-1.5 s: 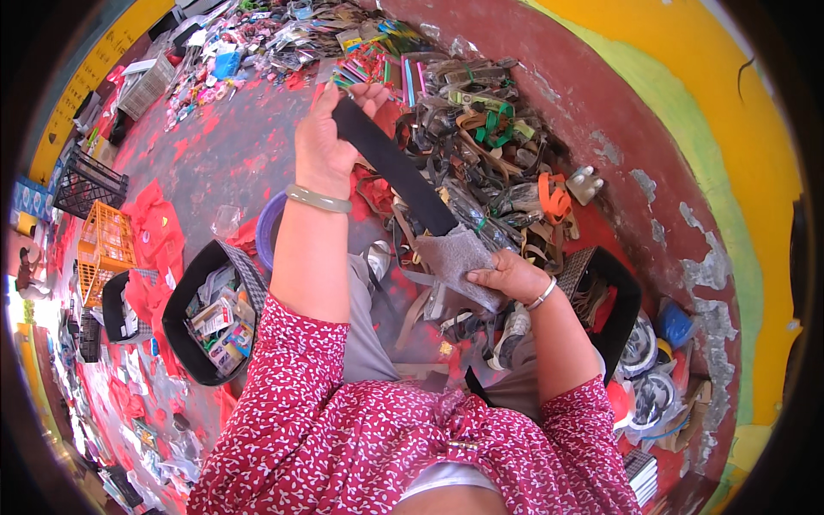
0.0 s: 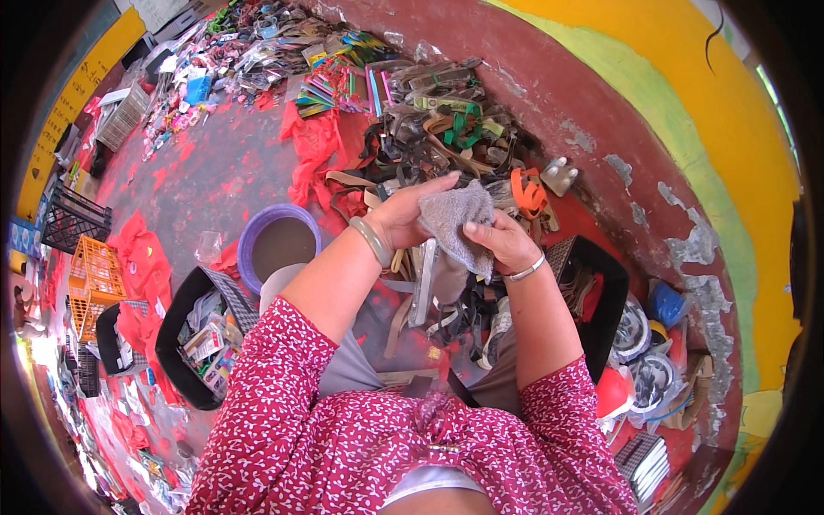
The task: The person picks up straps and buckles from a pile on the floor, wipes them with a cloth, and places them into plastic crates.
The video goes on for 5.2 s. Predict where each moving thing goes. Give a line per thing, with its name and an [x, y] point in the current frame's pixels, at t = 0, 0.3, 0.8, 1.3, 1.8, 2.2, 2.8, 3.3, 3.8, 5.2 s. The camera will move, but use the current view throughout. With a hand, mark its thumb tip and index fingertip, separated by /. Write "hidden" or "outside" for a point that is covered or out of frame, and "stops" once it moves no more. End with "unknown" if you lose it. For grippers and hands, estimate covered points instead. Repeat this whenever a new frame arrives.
wide black strap: hidden hidden hidden [370, 161] [393, 193] [427, 167] [438, 170] [450, 173] [434, 156] [398, 196]
gray cleaning cloth: [456, 221] [444, 216] [435, 215] [427, 250] [487, 291] [474, 220] [452, 211] [448, 223] [440, 219] [535, 295]
left hand: [451, 174]/[472, 194] [443, 168]/[463, 176] [432, 149]/[456, 164] [336, 104]/[363, 109] [306, 118]/[333, 116] [388, 147]/[430, 163] [445, 155]/[468, 160] [448, 162]/[469, 174] [422, 142]/[442, 149] [264, 133]/[280, 122]
right hand: [468, 222]/[449, 217] [453, 211]/[441, 207] [441, 212]/[429, 213] [432, 261]/[432, 271] [495, 300]/[492, 307] [488, 214]/[471, 206] [461, 209]/[451, 210] [454, 197]/[443, 199] [438, 205]/[430, 211] [541, 295]/[529, 289]

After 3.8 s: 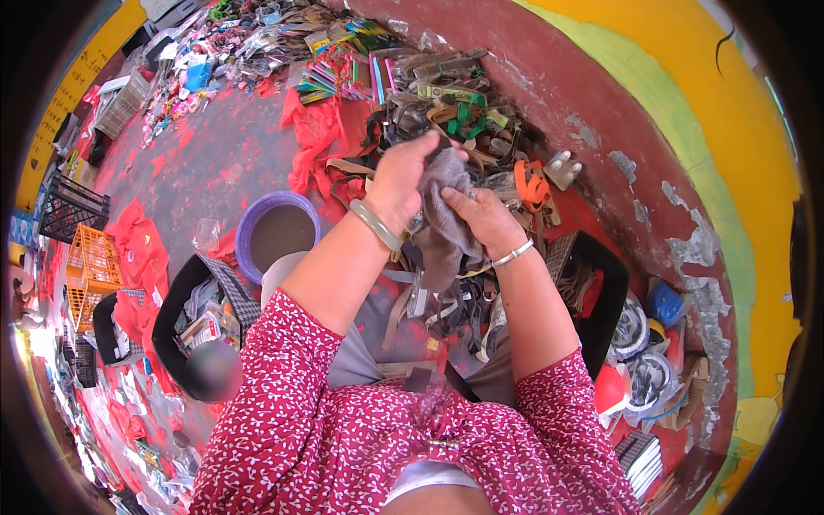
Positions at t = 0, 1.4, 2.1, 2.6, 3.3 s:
wide black strap: [440, 145] [402, 185] [475, 191] [526, 198] [432, 141]
gray cleaning cloth: [444, 210] [539, 290] [501, 227] [499, 228] [552, 183]
left hand: [428, 131]/[448, 138] [265, 118]/[282, 108] [440, 162]/[448, 206] [476, 169]/[494, 203] [379, 91]/[430, 80]
right hand: [443, 195]/[434, 202] [545, 291]/[533, 284] [518, 225]/[508, 205] [518, 237]/[509, 212] [554, 189]/[559, 168]

